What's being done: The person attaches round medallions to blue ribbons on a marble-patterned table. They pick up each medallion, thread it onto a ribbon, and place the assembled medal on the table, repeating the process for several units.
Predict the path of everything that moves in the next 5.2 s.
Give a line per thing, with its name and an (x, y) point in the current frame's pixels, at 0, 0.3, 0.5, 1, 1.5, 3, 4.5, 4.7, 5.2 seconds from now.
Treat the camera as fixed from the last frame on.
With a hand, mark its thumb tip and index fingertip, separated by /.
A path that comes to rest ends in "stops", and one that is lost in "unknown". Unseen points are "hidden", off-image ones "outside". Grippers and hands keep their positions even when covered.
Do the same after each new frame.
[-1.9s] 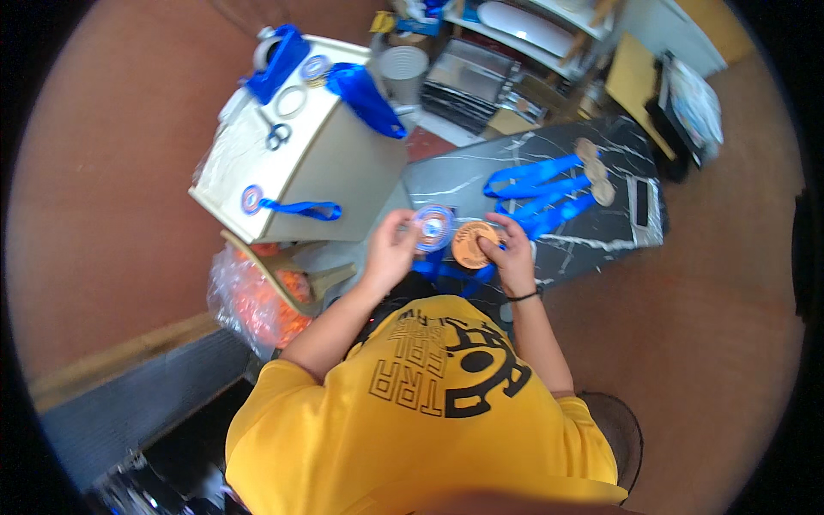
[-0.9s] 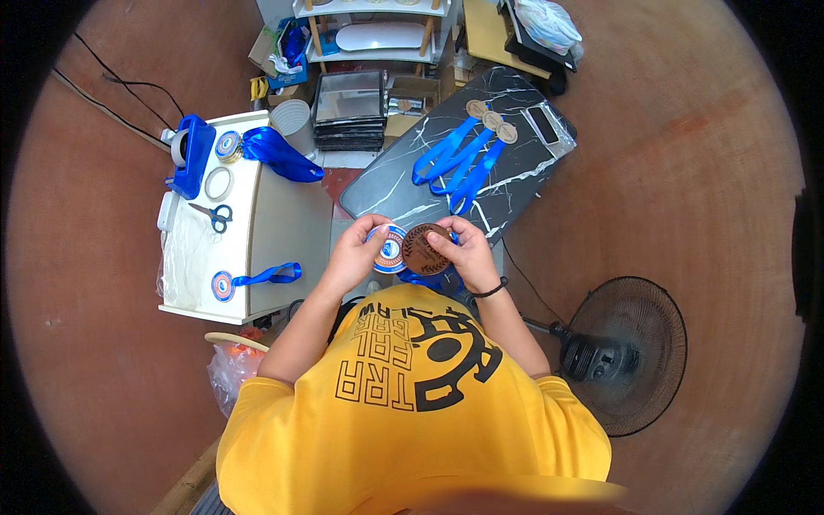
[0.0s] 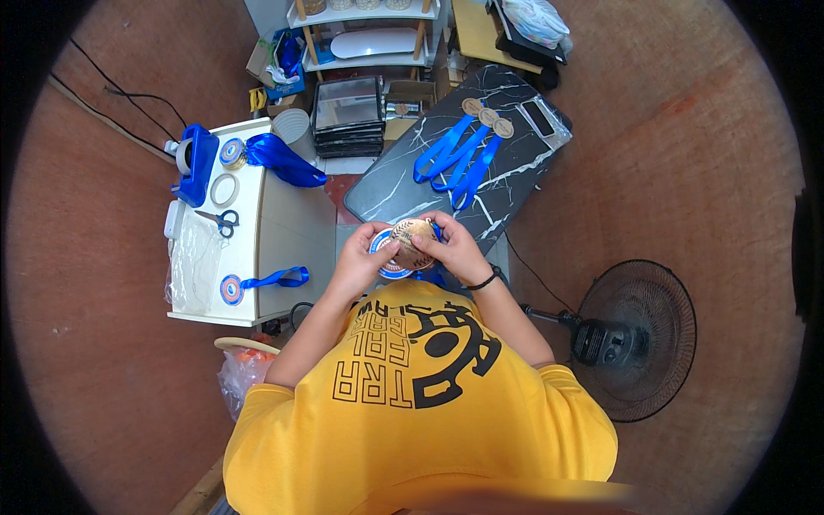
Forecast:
bronze medal with blue ribbon: (412, 243) (414, 248) (413, 250) (401, 258) (408, 255) (430, 246) stops
bronze medal with blue ribbon: (389, 255) (389, 259) (388, 259) (379, 269) (392, 265) (414, 256) stops
left hand: (398, 243)/(395, 231) (398, 247)/(396, 237) (397, 249)/(394, 237) (386, 258)/(383, 250) (395, 256)/(392, 252) (417, 245)/(412, 241) (423, 243)/(418, 237) stops
right hand: (415, 235)/(414, 225) (416, 249)/(412, 237) (430, 229)/(423, 221) (477, 158)/(476, 139) (469, 121)/(464, 108) (427, 204)/(416, 187) (470, 164)/(477, 143) (461, 188)/(461, 164) (455, 205)/(456, 178)

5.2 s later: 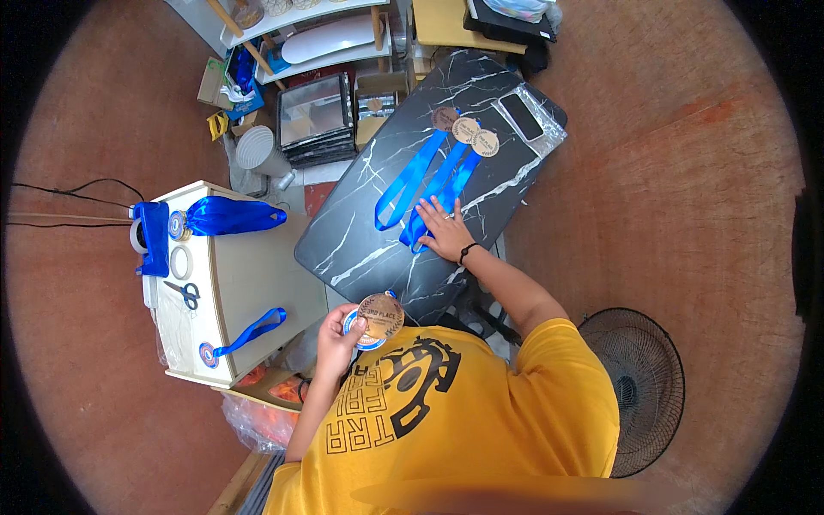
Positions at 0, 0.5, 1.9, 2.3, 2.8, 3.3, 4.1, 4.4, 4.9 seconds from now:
bronze medal with blue ribbon: (380, 315) (380, 312) (397, 282) (391, 300) (335, 377) (302, 401) (435, 184) (436, 157) (433, 148)
bronze medal with blue ribbon: (362, 332) (362, 329) (323, 288) (313, 349) (259, 365) (294, 391) (334, 329) (352, 277) (360, 252)
left hand: (365, 319)/(361, 308) (364, 316)/(360, 305) (315, 288)/(311, 263) (308, 342)/(315, 350) (253, 358)/(268, 338) (290, 399)/(319, 375) (335, 325)/(353, 316) (355, 269)/(368, 263) (363, 243)/(375, 240)
right hand: (420, 240)/(419, 208) (447, 197)/(458, 170) (416, 279)/(416, 266) (401, 301)/(386, 293) (341, 369)/(342, 350) (304, 400)/(307, 396) (444, 183)/(450, 183) (443, 155)/(451, 151) (440, 148)/(448, 143)

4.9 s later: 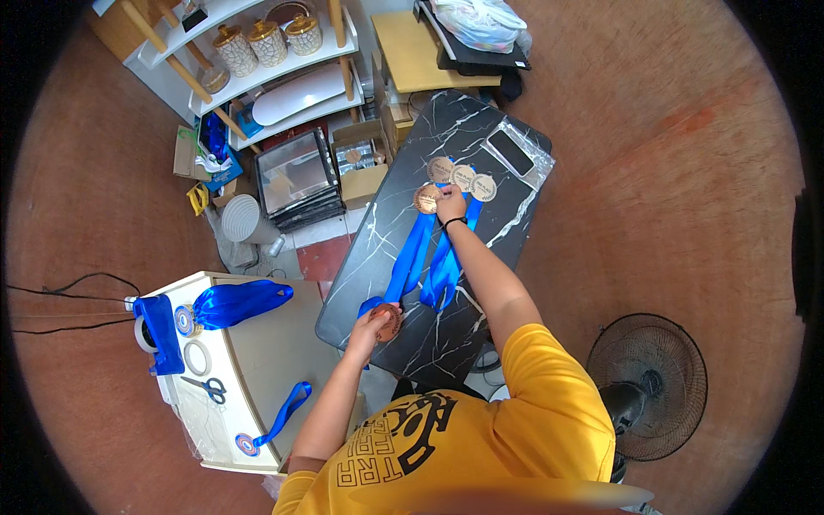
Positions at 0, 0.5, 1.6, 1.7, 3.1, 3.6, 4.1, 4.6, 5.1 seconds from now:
bronze medal with blue ribbon: (385, 322) (382, 326) (404, 358) (405, 359) (452, 211) stops
left hand: (387, 312)/(396, 306) (384, 316)/(392, 311) (382, 331)/(382, 307) (385, 331)/(389, 311) (415, 317)/(414, 321) (422, 323)/(421, 327) (421, 328)/(418, 335) (406, 336)/(406, 350) (267, 428)/(242, 430)
right hand: (436, 197)/(442, 191) (436, 197)/(443, 196) (416, 341)/(404, 332) (417, 344)/(405, 334) (461, 215)/(463, 203) (460, 213)/(464, 204) (461, 210)/(466, 205) (463, 208)/(468, 201) (437, 241)/(439, 232)

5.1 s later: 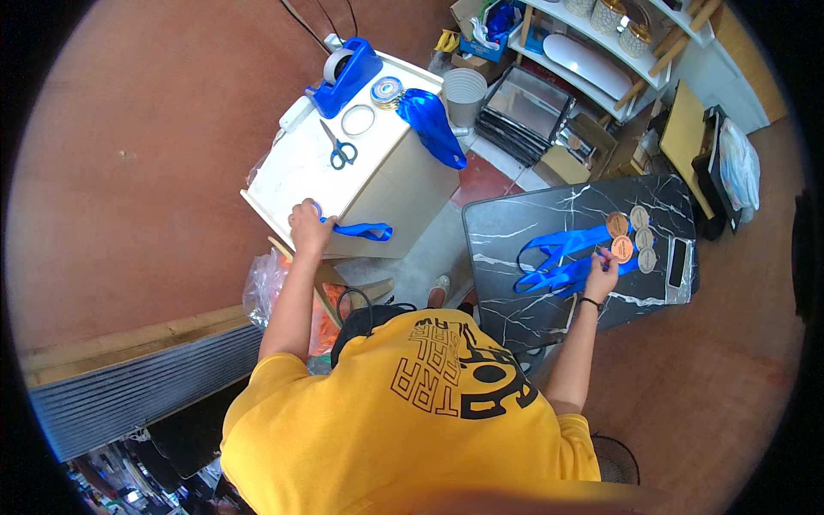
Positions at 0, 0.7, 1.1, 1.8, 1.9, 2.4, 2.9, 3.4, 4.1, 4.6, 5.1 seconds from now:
bronze logo medal with blue ribbon: (312, 210) (315, 219) (311, 230) (469, 314) (496, 309) (536, 319) (533, 319) (543, 319) stops
silver medal with blue ribbon: (646, 260) (646, 260) (646, 260) (646, 260) (646, 260) (646, 260) (645, 258) (640, 283) (648, 325) (653, 309) (674, 293)
left hand: (338, 223)/(317, 203) (327, 237)/(318, 211) (328, 234)/(319, 221) (458, 301)/(493, 272) (493, 310)/(516, 291) (493, 307)/(485, 303) (486, 305)/(484, 288) (515, 294)/(510, 275) (630, 313)/(639, 310) (630, 309)/(638, 282) (590, 319)/(591, 309)
right hand: (594, 254)/(601, 250) (518, 253)/(524, 242) (454, 274)/(457, 263) (482, 318)/(491, 305) (512, 322)/(521, 310) (541, 321)/(547, 320) (641, 263)/(653, 263) (645, 286)/(648, 289) (638, 306)/(640, 306) (645, 308)/(648, 294) (662, 300)/(664, 296)

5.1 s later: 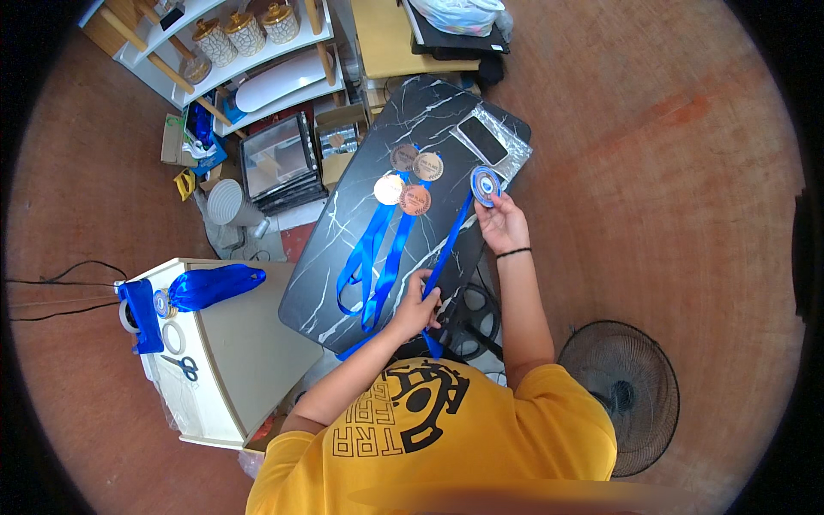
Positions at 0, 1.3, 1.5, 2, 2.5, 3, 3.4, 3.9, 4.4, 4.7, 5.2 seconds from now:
bronze logo medal with blue ribbon: (418, 318) (418, 318) (418, 318) (418, 318) (418, 318) (416, 318) (421, 338) (430, 334) (446, 221) (439, 208) (435, 207)
silver medal with blue ribbon: (485, 185) (450, 175) stops
left hand: (439, 290)/(435, 279) (406, 295)/(404, 309) (404, 296)/(403, 310) (400, 296)/(398, 311) (402, 295)/(396, 312) (401, 301)/(389, 311) (405, 338)/(407, 315) (412, 338)/(421, 317) (418, 313)/(430, 325) (401, 298)/(425, 317) (423, 325)/(423, 326)
right hand: (491, 194)/(491, 188) (451, 186)/(466, 174) (445, 185)/(464, 168) (446, 185)/(463, 168) (448, 182)/(467, 168) (419, 325)/(424, 302) (421, 334)/(423, 321) (433, 329)/(433, 319) (453, 223)/(460, 217) (446, 206)/(455, 198) (442, 206)/(453, 201)

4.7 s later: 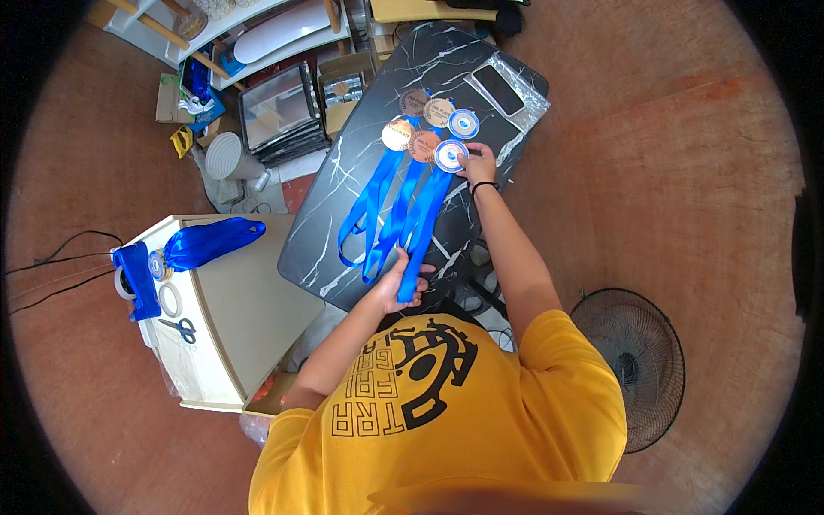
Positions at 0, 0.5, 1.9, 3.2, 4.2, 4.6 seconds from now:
left hand: (407, 250)/(432, 271) (430, 279)/(430, 281) (374, 275)/(361, 259) (397, 274)/(385, 258) (396, 279)/(391, 276) (395, 287)/(391, 289)
right hand: (457, 155)/(466, 147) (453, 156)/(464, 151) (433, 246)/(446, 246) (432, 262)/(430, 254) (442, 165)/(451, 132) (442, 164)/(451, 135)

